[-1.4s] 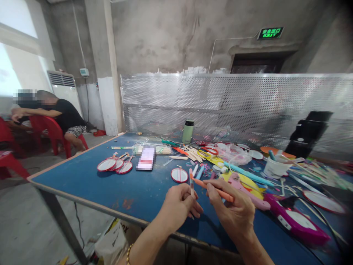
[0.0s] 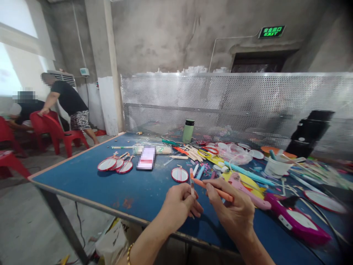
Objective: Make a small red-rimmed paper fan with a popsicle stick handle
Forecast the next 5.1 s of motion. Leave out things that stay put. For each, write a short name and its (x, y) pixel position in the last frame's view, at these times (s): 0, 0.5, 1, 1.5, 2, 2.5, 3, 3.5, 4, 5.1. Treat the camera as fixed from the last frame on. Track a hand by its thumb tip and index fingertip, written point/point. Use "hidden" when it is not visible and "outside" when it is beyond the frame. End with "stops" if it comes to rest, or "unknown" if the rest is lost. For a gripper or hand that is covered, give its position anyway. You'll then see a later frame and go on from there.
orange marker: (213, 189) (215, 189) (214, 188) (215, 188) (215, 186) (215, 188) (223, 183) hidden hidden (203, 172)
white marker with pink end: (196, 170) (196, 170) (196, 170) (196, 170) (196, 170) (196, 170) (196, 170) (196, 170) hidden (222, 187)
right hand: (209, 184)/(203, 187) (210, 183)/(205, 186) (210, 183)/(204, 185) (211, 183)/(206, 186) (212, 182)/(207, 184) (211, 183)/(207, 186) (219, 179)/(213, 174) (207, 176)/(205, 177) (197, 171)/(196, 172) (217, 182)/(213, 178)

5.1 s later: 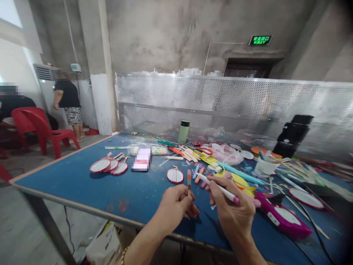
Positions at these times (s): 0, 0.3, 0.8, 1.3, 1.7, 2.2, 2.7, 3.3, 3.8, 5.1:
white marker with pink end: (217, 188) (211, 186) (211, 187) (212, 186) (210, 185) (211, 186) (210, 185) (210, 185) (211, 186) (210, 189)
right hand: (213, 183)/(209, 179) (205, 182)/(201, 180) (205, 182)/(201, 179) (206, 181)/(202, 179) (205, 181)/(200, 178) (205, 181)/(201, 178) (205, 181)/(200, 179) (204, 181)/(200, 178) (205, 181)/(200, 178) (204, 183)/(200, 181)

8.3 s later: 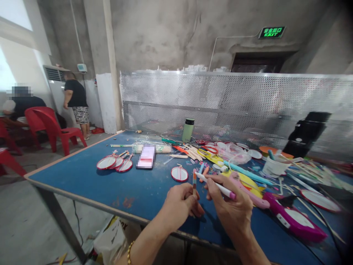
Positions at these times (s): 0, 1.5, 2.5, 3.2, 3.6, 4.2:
right hand: (209, 181)/(205, 180) (213, 174)/(210, 175) (212, 176)/(207, 176) (210, 178)/(206, 175) stops

